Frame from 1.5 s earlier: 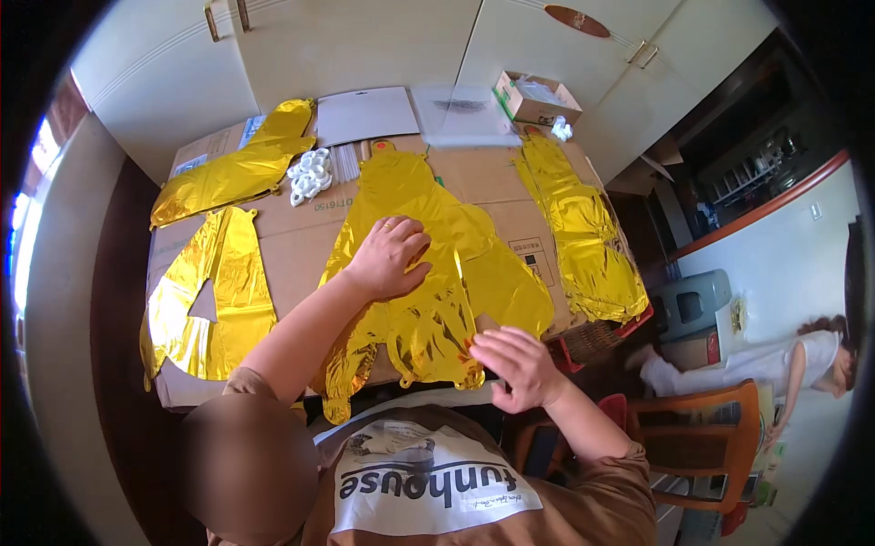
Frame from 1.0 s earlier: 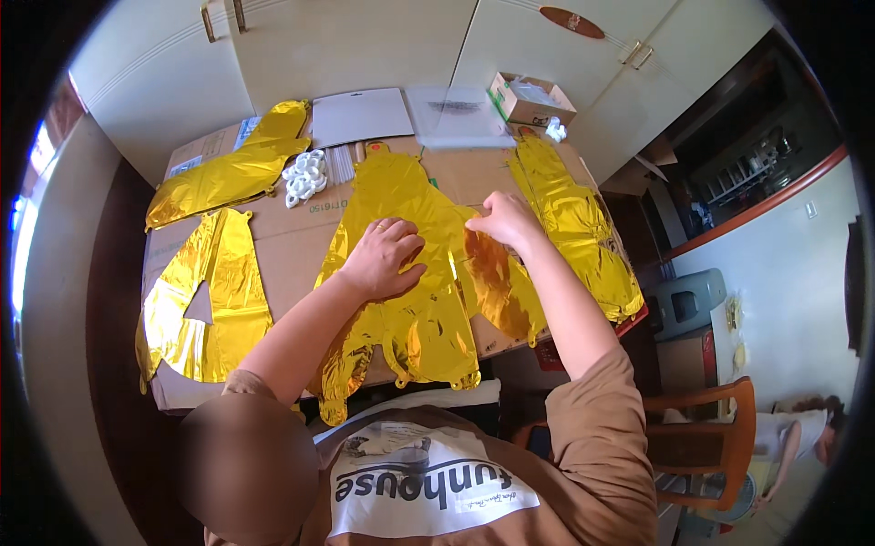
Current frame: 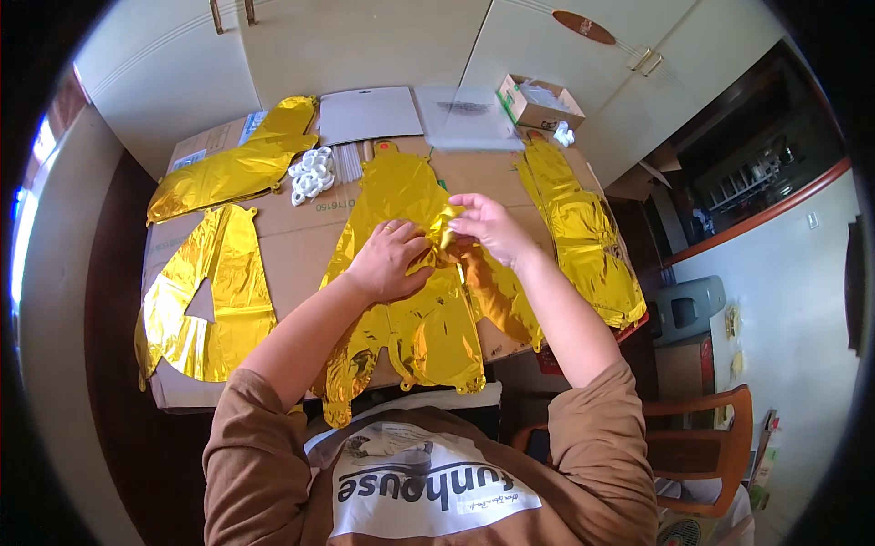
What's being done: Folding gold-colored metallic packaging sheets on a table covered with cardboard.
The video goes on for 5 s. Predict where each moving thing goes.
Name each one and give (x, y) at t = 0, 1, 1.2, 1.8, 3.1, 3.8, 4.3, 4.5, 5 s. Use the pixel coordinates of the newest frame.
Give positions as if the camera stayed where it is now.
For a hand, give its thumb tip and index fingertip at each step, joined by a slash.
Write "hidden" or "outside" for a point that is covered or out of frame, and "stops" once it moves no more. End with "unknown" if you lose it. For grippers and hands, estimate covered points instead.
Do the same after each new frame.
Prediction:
gold foil letter balloon: (427, 277) (424, 276) (423, 275) (424, 273) (423, 275) (421, 272) (415, 266) (409, 272) (408, 278)
left hand: (427, 270)/(426, 246) (429, 270)/(420, 251) (423, 260)/(421, 245) (433, 238)/(444, 221) unknown
right hand: (452, 222)/(450, 202) (459, 253)/(455, 227) (455, 253)/(451, 228) (454, 257)/(451, 229) (474, 276)/(461, 261) (467, 278)/(458, 264) (468, 282)/(462, 268) (465, 286)/(460, 265) (466, 288)/(460, 260)

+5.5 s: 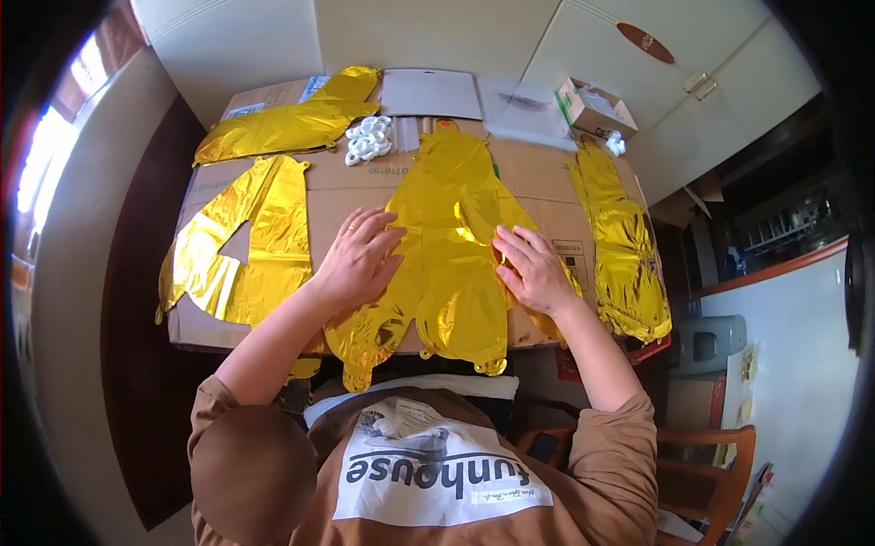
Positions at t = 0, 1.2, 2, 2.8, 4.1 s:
gold foil letter balloon: (446, 248) (473, 259) (465, 257) (466, 257) (454, 244)
left hand: (399, 260)/(404, 230) (467, 289)/(477, 240) (471, 291)/(476, 241) (472, 290)/(479, 241) (457, 283)/(466, 238)
right hand: (501, 270)/(498, 242) (554, 290)/(569, 271) (569, 308)/(581, 287) (573, 302)/(586, 274) (498, 266)/(504, 234)

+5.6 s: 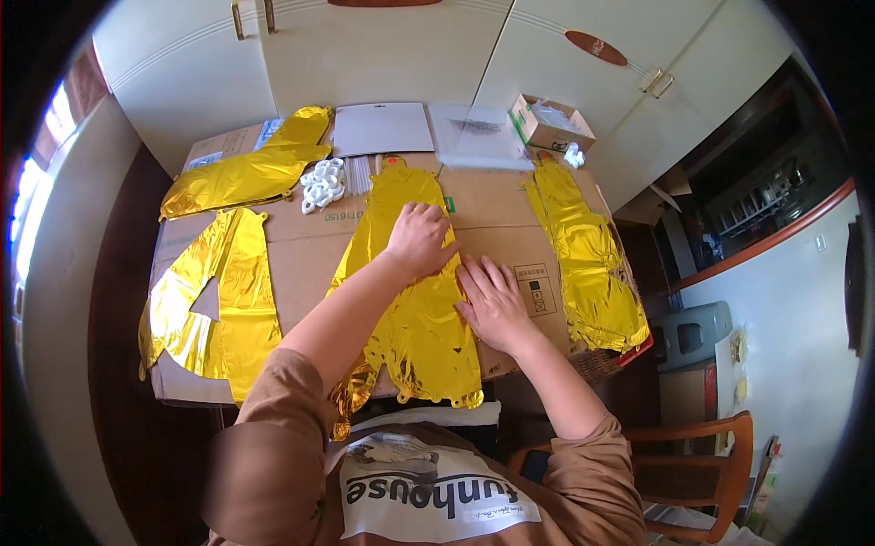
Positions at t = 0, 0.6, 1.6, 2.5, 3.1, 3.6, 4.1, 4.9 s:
gold foil letter balloon: (416, 284) (413, 288) (418, 292) (404, 299) (401, 305) (413, 294) (415, 288) (422, 288)
left hand: (457, 244)/(441, 228) (456, 259)/(455, 231) (457, 257)/(455, 220) (338, 338)/(311, 296) (341, 411)/(339, 417) (415, 414)/(419, 396) (423, 359)/(418, 309) (418, 347)/(406, 296)
right hand: (460, 304)/(462, 267) (460, 303)/(462, 266) (490, 365)/(485, 342) (457, 310)/(452, 288) (453, 314)/(450, 280) (455, 319)/(451, 288) stops

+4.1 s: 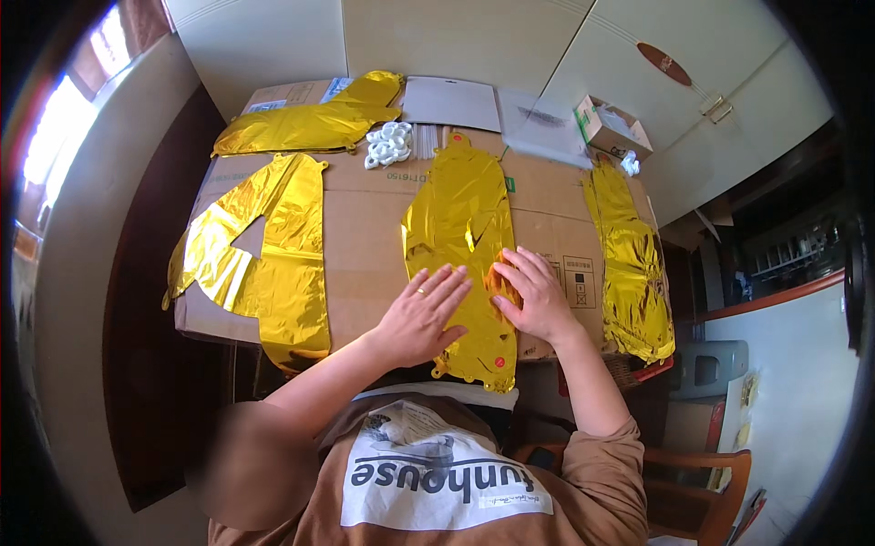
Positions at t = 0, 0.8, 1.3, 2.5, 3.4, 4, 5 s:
gold foil letter balloon: (466, 259) (473, 261) (474, 260) (483, 259) stops
left hand: (462, 330)/(467, 280) (459, 318)/(457, 265) (451, 300)/(459, 254) (457, 284)/(457, 231) unknown
right hand: (497, 299)/(500, 266) (498, 296)/(501, 266) (497, 297)/(501, 267) (500, 305)/(504, 277) (456, 338)/(453, 300) (443, 346)/(441, 313) (441, 342)/(440, 303)

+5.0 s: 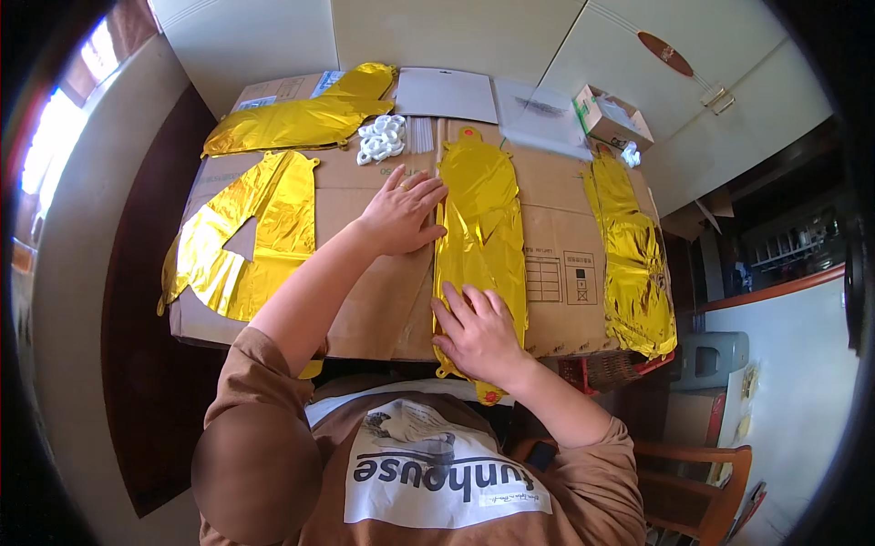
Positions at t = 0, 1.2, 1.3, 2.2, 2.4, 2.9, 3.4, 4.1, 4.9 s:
left hand: (441, 230)/(442, 185) (467, 249)/(449, 195) (468, 249)/(449, 195) (470, 250)/(448, 195) (468, 250)/(452, 193) (463, 255)/(456, 198) (462, 277)/(459, 227) (469, 279)/(460, 229) (463, 278)/(460, 234)
right hand: (439, 341)/(437, 302) (440, 356)/(438, 317) (440, 355)/(438, 317) (439, 373)/(439, 334) (439, 375)/(438, 334) (440, 374)/(440, 335) (515, 242)/(517, 221) (515, 162)/(515, 155) (469, 123)/(469, 125)

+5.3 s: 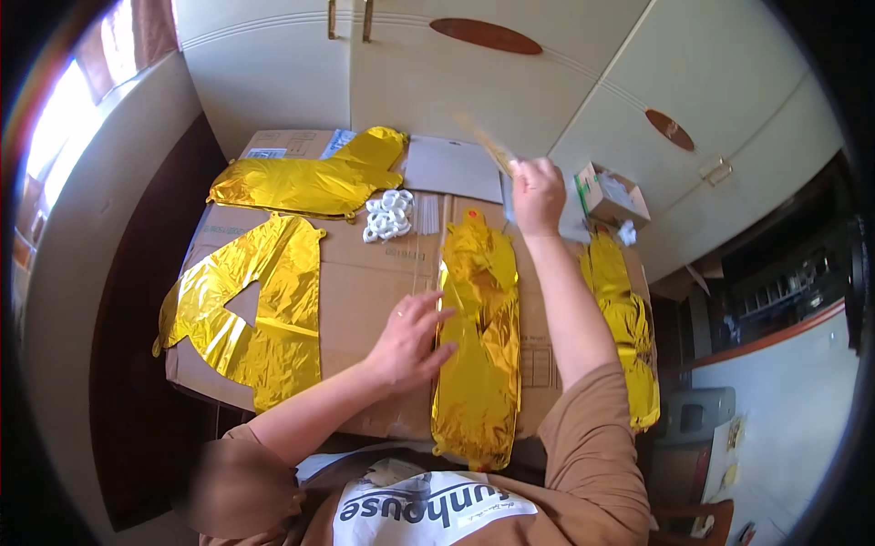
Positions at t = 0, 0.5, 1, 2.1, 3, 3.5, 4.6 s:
gold foil letter balloon: (480, 336) (480, 336) (480, 336) (485, 430) (492, 450) (491, 458) (564, 413)
FALL printed packaging card: (488, 146) (502, 335) (483, 339) (497, 375) (496, 390) (496, 401) (565, 347)
left hand: (452, 349)/(450, 309) (454, 334)/(444, 284) (450, 358)/(457, 319) (461, 395)/(475, 371) (467, 413)/(490, 396) (468, 424)/(490, 408) (490, 384)/(495, 364)
right hand: (514, 166)/(517, 165) (512, 369)/(508, 350) (525, 359)/(549, 338) (501, 464)/(491, 449) (525, 440)/(504, 429) (526, 435)/(505, 428) (587, 390)/(587, 384)

